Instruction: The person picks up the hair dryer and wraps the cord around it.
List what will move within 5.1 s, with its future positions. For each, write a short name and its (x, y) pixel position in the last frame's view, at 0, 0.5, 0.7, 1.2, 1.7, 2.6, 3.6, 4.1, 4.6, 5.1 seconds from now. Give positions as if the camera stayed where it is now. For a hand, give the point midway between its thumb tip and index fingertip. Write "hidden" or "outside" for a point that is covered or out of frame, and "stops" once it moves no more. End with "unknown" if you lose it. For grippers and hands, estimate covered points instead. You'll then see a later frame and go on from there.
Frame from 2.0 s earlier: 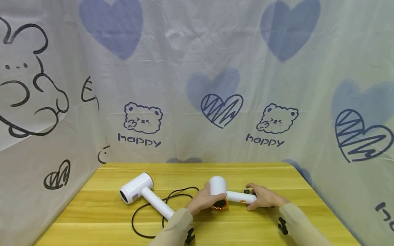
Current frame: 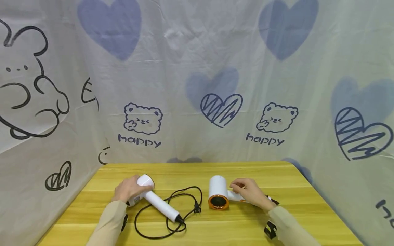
white hair dryer with black cord: (150, 196) (157, 193) (162, 183) (175, 172) (180, 170) (183, 176) (180, 167) (181, 177) (181, 177) (181, 172)
left hand: (147, 180) (153, 180) (156, 171) (162, 164) (168, 165) (172, 168) (167, 164) (171, 169) stops
right hand: (227, 183) (222, 185) (220, 185) (214, 176) (220, 168) (219, 176) (214, 168) (220, 176) (217, 170) (215, 162)

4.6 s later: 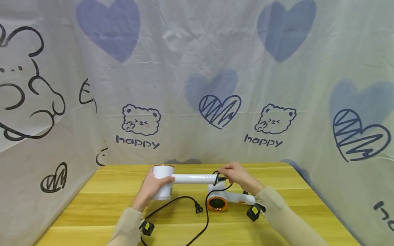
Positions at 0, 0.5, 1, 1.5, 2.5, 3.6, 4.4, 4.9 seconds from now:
white hair dryer with black cord: (179, 179) (179, 174) (177, 169) (182, 169) (185, 180) (183, 170) (179, 164) (186, 170)
left hand: (168, 171) (166, 170) (165, 168) (172, 168) (174, 172) (170, 167) (169, 164) (178, 168)
right hand: (215, 171) (213, 163) (212, 166) (215, 169) (219, 172) (216, 158) (217, 162) (225, 157)

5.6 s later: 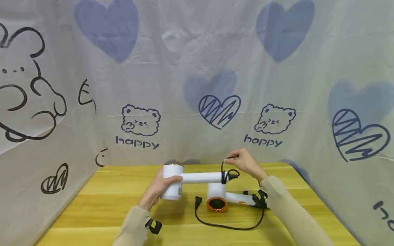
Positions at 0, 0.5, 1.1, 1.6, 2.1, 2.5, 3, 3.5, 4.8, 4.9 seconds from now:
white hair dryer with black cord: (188, 178) (186, 173) (184, 168) (185, 167) (183, 168) (187, 169) (192, 178) (191, 184) (184, 172) (183, 170)
left hand: (178, 169) (175, 168) (171, 165) (172, 166) (173, 168) (178, 169) (183, 173) (180, 176) (171, 166) (170, 165)
right hand: (222, 158) (218, 156) (217, 158) (219, 159) (222, 168) (227, 172) (231, 167) (225, 161) (218, 159) (217, 159)

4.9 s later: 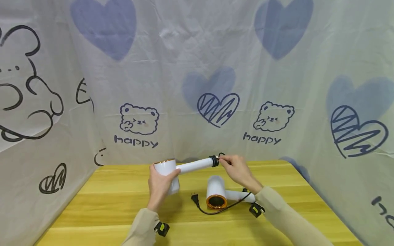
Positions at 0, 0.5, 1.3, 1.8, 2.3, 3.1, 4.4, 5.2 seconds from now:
white hair dryer with black cord: (182, 169) (179, 165) (187, 167) (191, 178) (190, 182) (180, 168) (184, 166) (191, 182)
left hand: (169, 164) (166, 163) (177, 166) (182, 171) (179, 173) (167, 163) (173, 165) (181, 172)
right hand: (216, 157) (215, 164) (224, 163) (223, 160) (221, 161) (215, 161) (221, 171) (221, 166)

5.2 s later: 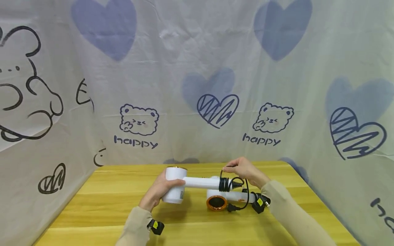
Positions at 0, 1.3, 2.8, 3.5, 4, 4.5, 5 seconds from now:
white hair dryer with black cord: (190, 182) (181, 165) (179, 166) (191, 178) (192, 184) (193, 184) (186, 174)
left hand: (180, 173) (168, 163) (170, 169) (183, 173) (183, 177) (182, 176) (174, 168)
right hand: (221, 167) (211, 159) (219, 169) (231, 162) (223, 164) (220, 162) (214, 162)

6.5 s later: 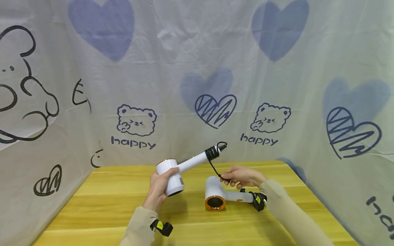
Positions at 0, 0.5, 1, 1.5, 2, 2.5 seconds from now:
white hair dryer with black cord: (183, 167) (190, 175) (187, 183) (180, 186) (164, 185) (156, 189)
left hand: (173, 165) (180, 169) (177, 174) (169, 176) (155, 176) (147, 180)
right hand: (219, 176) (223, 167) (215, 169) (200, 170) (185, 166) (174, 182)

